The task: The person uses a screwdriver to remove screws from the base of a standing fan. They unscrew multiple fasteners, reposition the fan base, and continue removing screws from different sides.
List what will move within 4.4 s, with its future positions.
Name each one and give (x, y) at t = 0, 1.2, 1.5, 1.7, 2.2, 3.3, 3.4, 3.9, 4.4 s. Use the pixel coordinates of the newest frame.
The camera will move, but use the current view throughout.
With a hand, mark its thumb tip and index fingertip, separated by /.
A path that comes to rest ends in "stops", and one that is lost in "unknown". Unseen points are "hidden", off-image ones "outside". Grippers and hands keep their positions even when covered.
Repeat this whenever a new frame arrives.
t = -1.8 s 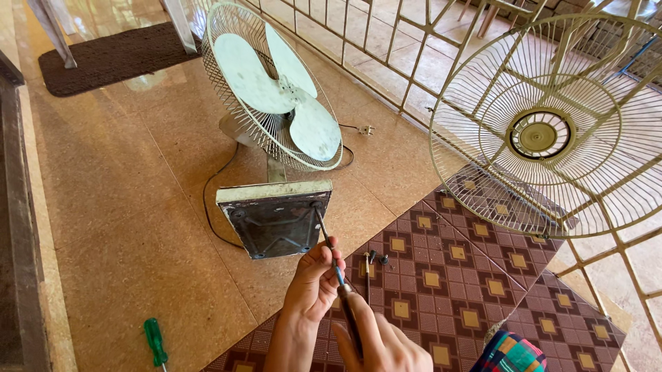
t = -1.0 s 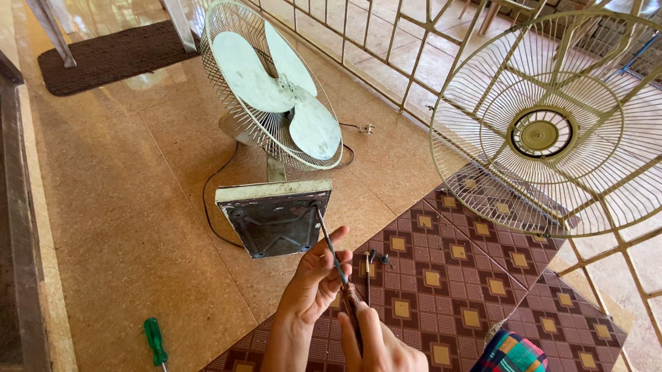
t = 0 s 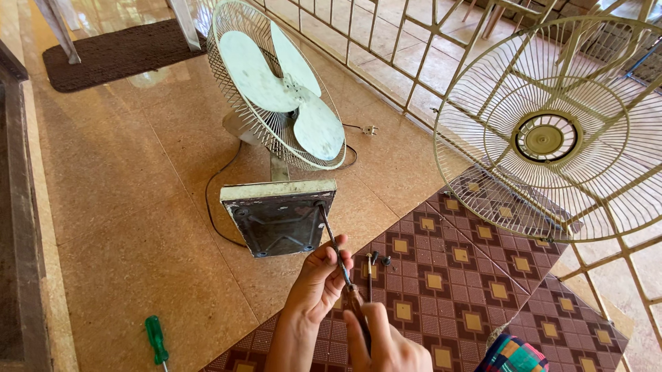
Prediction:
brown-handled screwdriver: (349, 282) (344, 280) (344, 281) (347, 281) (348, 282) (381, 283) (399, 264) (380, 262) (375, 267)
left hand: (333, 252)/(341, 244) (330, 256)/(342, 253) (330, 254)/(335, 255) (330, 254)/(336, 254) (332, 251)/(344, 245) (316, 243)/(322, 247) (304, 237)/(310, 244) (244, 238)/(255, 250) (300, 232)/(283, 228)
right hand: (352, 317)/(362, 308) (351, 323)/(363, 320) (346, 317)/(356, 302) (351, 319)/(360, 310) (351, 319)/(361, 310) (394, 300)/(396, 298) (407, 289)/(408, 282) (384, 280)/(389, 269) (382, 285)/(388, 273)

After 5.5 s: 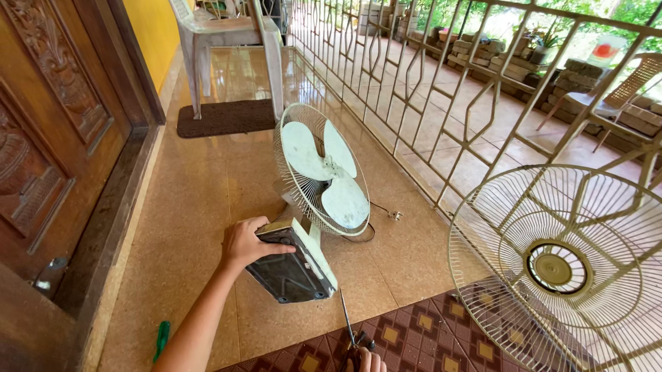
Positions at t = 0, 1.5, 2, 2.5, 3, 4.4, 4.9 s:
pale green table fan: (312, 198) (279, 186) (282, 187) (280, 189) (286, 190) (285, 190) (276, 192)
brown-handled screwdriver: (354, 343) (359, 330) (362, 331) (360, 331) (374, 326) (380, 327) (380, 327)
black rubber foot with screw: (367, 323) (367, 323) (367, 323) (367, 323) hidden (348, 338) (347, 344)
left hand: (290, 249)/(266, 237) (240, 278)/(231, 269) (247, 280)/(206, 272) (319, 279)/(301, 246) (316, 273)/(303, 246) (355, 346)/(356, 335) (311, 281)/(307, 263)
right hand: (349, 349)/(360, 340) (359, 344)/(370, 335) (360, 346)/(372, 337) (359, 344)/(371, 335) (375, 345)/(383, 336) (360, 355)/(363, 338) (348, 350)/(352, 339)

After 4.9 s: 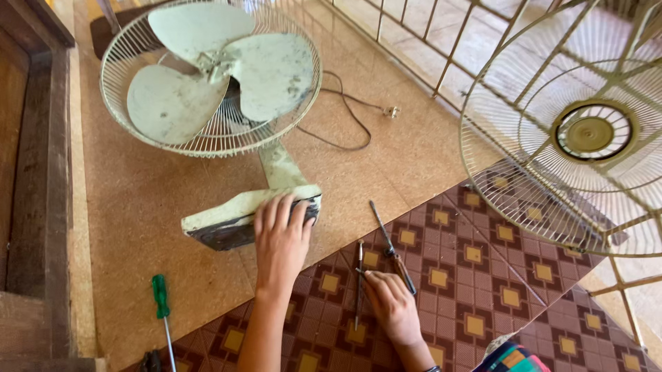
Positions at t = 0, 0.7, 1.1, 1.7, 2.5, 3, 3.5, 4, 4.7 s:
black rubber foot with screw: (361, 272) (316, 211) (312, 212) (313, 212) hidden hidden hidden hidden hidden
left hand: (311, 220)/(302, 201) (301, 215)/(300, 202) (298, 218)/(298, 206) (296, 215)/(299, 204) (298, 214)/(299, 205) (297, 213)/(298, 204) (294, 211)/(298, 203) (293, 216)/(297, 208) (290, 216)/(296, 216)
right hand: (368, 284)/(370, 272) (316, 218)/(320, 213) (314, 218)/(319, 212) (314, 215)/(319, 213) (322, 212)/(304, 216) (314, 213)/(305, 216) (316, 209)/(310, 214) (306, 215)/(313, 212) (323, 209)/(312, 213)

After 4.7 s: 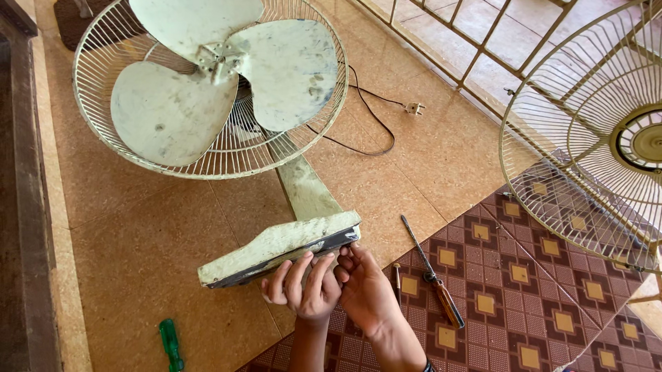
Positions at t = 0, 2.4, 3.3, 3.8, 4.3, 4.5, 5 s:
black rubber foot with screw: (428, 277) (428, 277) (431, 271) (380, 283) (343, 264) (340, 253) (339, 248)
left hand: (323, 260)/(330, 259) (325, 269)/(328, 262) (358, 270)/(363, 273) (373, 287)/(374, 283) (344, 275)/(344, 269) (331, 261)/(340, 259) (330, 257)/(340, 260)
right hand: (359, 245)/(346, 251) (353, 266)/(365, 267) (434, 274)/(438, 262) (398, 280)/(401, 269) (351, 268)/(351, 262) (344, 261)/(350, 255) (342, 255)/(349, 250)

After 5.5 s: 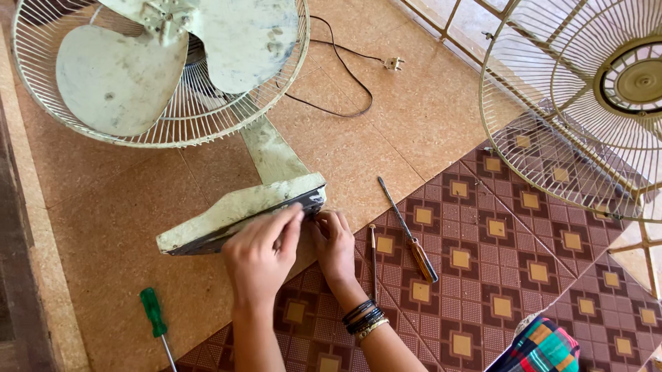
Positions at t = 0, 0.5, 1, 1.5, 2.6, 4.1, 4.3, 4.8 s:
left hand: (296, 218)/(294, 211) (302, 214)/(268, 184) stops

